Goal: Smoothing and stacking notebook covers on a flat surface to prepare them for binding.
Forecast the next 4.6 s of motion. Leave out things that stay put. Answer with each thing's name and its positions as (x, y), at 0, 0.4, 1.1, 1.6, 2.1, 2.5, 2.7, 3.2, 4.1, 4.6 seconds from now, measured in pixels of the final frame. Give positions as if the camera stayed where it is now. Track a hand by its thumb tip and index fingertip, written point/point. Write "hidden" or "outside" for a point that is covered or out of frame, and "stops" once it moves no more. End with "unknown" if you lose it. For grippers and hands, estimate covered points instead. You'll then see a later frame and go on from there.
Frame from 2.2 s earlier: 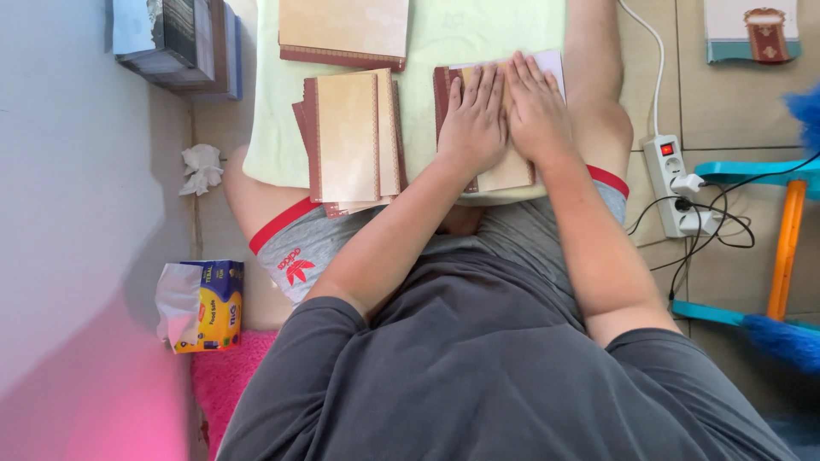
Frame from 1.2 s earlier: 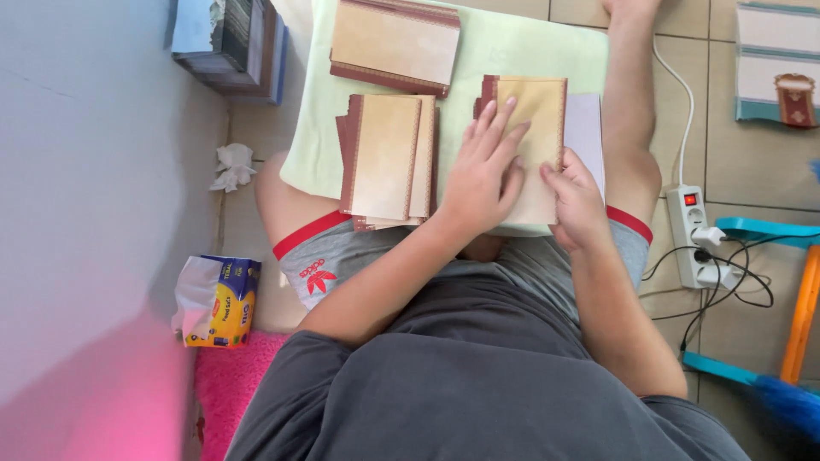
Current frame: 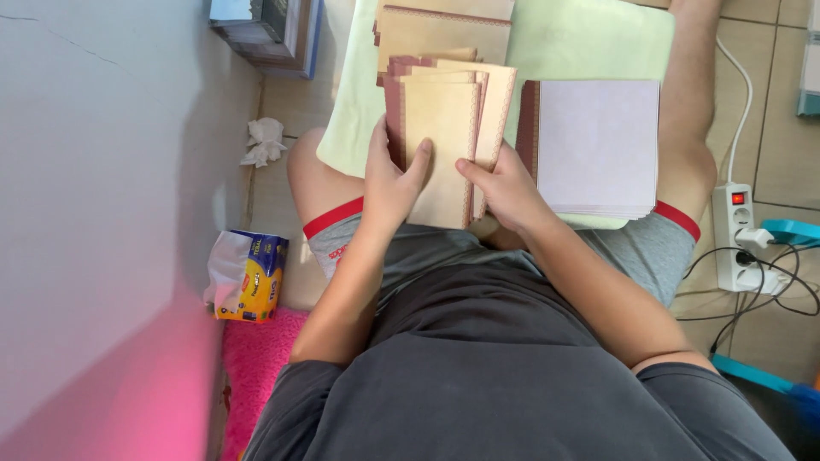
stack of folded tan covers: (443, 138) (465, 156) (475, 141) (532, 134) (590, 148) (586, 143) (582, 140) (584, 148) (609, 175) (598, 154)
smaller stack of folded tan covers: (446, 28) (446, 28) (446, 28) (446, 28) (446, 28) (446, 28) (446, 28) (446, 28) (435, 57) (436, 56)
left hand: (434, 137)/(396, 106) (453, 165)/(430, 142) (442, 167)/(415, 128) (489, 148)/(481, 126) (549, 156)/(548, 132) (543, 152)/(545, 140) (546, 151)/(541, 140) (548, 151)/(542, 141) (426, 70)/(422, 10) (410, 52)/(407, 15)
right hand: (458, 170)/(461, 137) (467, 183)/(473, 157) (457, 179)/(427, 126) (565, 148)/(563, 135) (616, 177)/(640, 128) (571, 165)/(596, 104) (570, 146)/(579, 116) (632, 151)/(640, 146) (641, 177)/(638, 154) (629, 155)/(607, 138)

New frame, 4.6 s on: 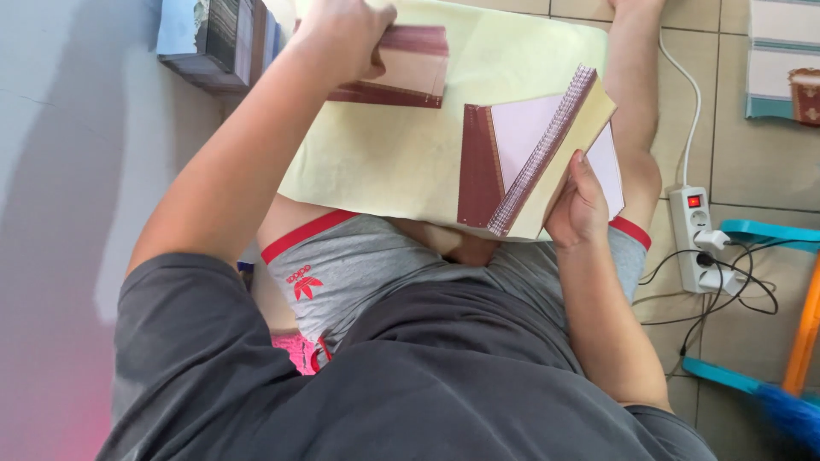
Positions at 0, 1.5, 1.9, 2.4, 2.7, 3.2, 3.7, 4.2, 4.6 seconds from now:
stack of folded tan covers: (553, 156) (582, 145) (562, 140) (585, 168) (571, 151) (564, 145) (547, 112) (594, 120) (549, 145)
left hand: (371, 63)/(366, 28) (558, 169)/(545, 106) (543, 173)/(531, 107) (557, 185)/(572, 140) (526, 170)/(557, 129) (542, 155)/(554, 123) (493, 98)/(523, 93) (558, 147)/(560, 93) (532, 163)/(536, 130)
right hand: (582, 156)/(562, 141) (566, 181)/(580, 145) (570, 178)/(603, 116) (613, 195)/(641, 164) (560, 179)/(598, 143) (563, 182)/(595, 129) (555, 199)/(586, 123) (573, 154)/(578, 127) (565, 179)/(583, 136)

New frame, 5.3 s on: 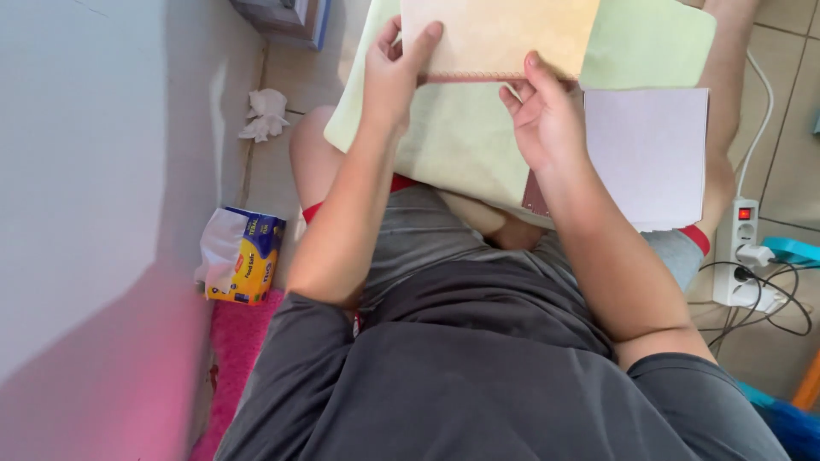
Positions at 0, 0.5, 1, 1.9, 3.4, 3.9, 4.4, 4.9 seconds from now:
stack of folded tan covers: (497, 32) (439, 7) outside stops
stack of unfolded white and maroon covers: (630, 156) (630, 156) (630, 156) (605, 131) (642, 125) (692, 103) stops
tan cover with maroon border: hidden hidden hidden hidden (602, 129) (597, 131) (596, 132) (584, 133)
pale green lap board: (506, 102) (506, 102) (506, 102) (510, 76) (519, 71) stops
left hand: (432, 32)/(427, 17) outside (343, 24)/(329, 24) (344, 86)/(348, 92) (593, 143)/(607, 106) (586, 162)/(606, 124) (584, 167)/(604, 131) (566, 132)/(581, 81)
right hand: (534, 64)/(534, 57) outside (660, 86)/(673, 72) (638, 159)/(637, 153) (635, 160)/(669, 138) (631, 170)/(674, 139) (651, 167)/(670, 142) (592, 182)/(589, 151)

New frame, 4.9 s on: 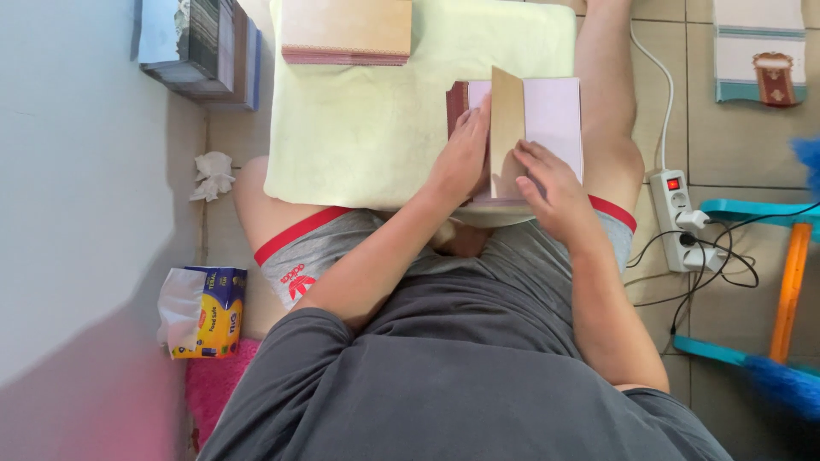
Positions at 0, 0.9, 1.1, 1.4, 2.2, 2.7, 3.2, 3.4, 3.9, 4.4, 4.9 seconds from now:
tan cover with maroon border: (505, 136) (490, 133) (494, 132) (489, 135) (491, 133) (491, 135) (492, 137) (493, 135) (424, 149) (386, 133) (386, 133)
left hand: (490, 137)/(492, 90) (512, 125)/(505, 85) (515, 127)/(510, 84) (515, 121)/(508, 83) (513, 109)/(513, 69) (514, 111)/(512, 70) (516, 112)/(507, 74) (515, 110)/(509, 71) (450, 208)/(472, 158) (506, 146)/(506, 114) (524, 152)/(530, 110)
right hand: (520, 180)/(513, 152) (522, 152)/(517, 120) (528, 150)/(521, 114) (515, 124)/(518, 89) (527, 173)/(529, 134) (528, 156)/(528, 120) (521, 116)/(515, 83) (527, 171)/(523, 133) (536, 167)/(524, 136) (525, 163)/(526, 132) (554, 159)/(584, 133)

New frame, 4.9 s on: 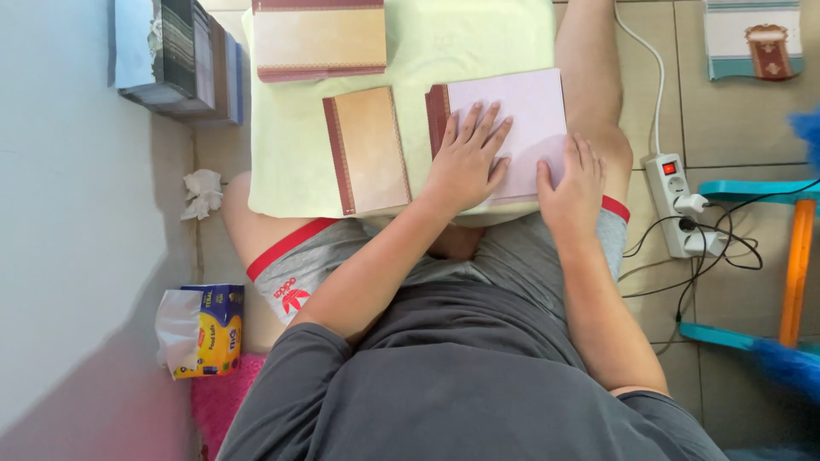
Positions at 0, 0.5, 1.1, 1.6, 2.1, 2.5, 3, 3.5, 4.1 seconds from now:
tan cover with maroon border: (505, 134) (505, 138) (471, 143) (470, 144) (474, 141) (470, 140) (472, 140) stops
left hand: (508, 161)/(511, 119) (509, 159)/(510, 121) (485, 142)/(476, 93) (496, 150)/(489, 110) (500, 126)/(495, 80) (498, 121)/(491, 81) (497, 121)/(494, 80) (500, 124)/(495, 78) (499, 120)/(489, 73)
right hand: (539, 165)/(567, 138) (554, 159)/(568, 135) (512, 174)/(502, 154) (503, 145)/(499, 110) (516, 170)/(512, 134) (499, 133)/(506, 101) (502, 126)/(508, 88) (504, 125)/(506, 89) (506, 119)/(507, 80)

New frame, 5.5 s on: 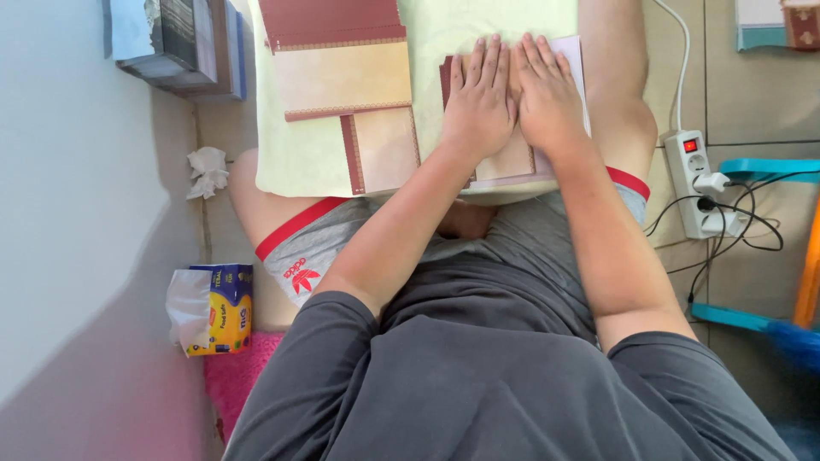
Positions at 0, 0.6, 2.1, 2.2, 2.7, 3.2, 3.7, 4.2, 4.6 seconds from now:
tan cover with maroon border: (489, 117) (469, 149) (345, 109) stops
tan cover with maroon border: hidden (517, 95) (520, 110) (511, 110) (504, 109) (484, 113) stops
left hand: (514, 92)/(501, 46) (478, 198)/(504, 159) (531, 145)/(522, 96) (532, 127)/(520, 100) (526, 122)/(519, 102) (513, 126)/(514, 75) (511, 96)/(506, 53) (509, 102)/(504, 54) (504, 96)/(496, 55)
right hand: (523, 86)/(518, 47) (546, 125)/(545, 95) (569, 125)/(588, 89) (554, 132)/(557, 95) (565, 130)/(557, 96) (518, 137)/(509, 123) (518, 117)/(515, 83) (522, 153)/(512, 115) (516, 129)/(511, 93)

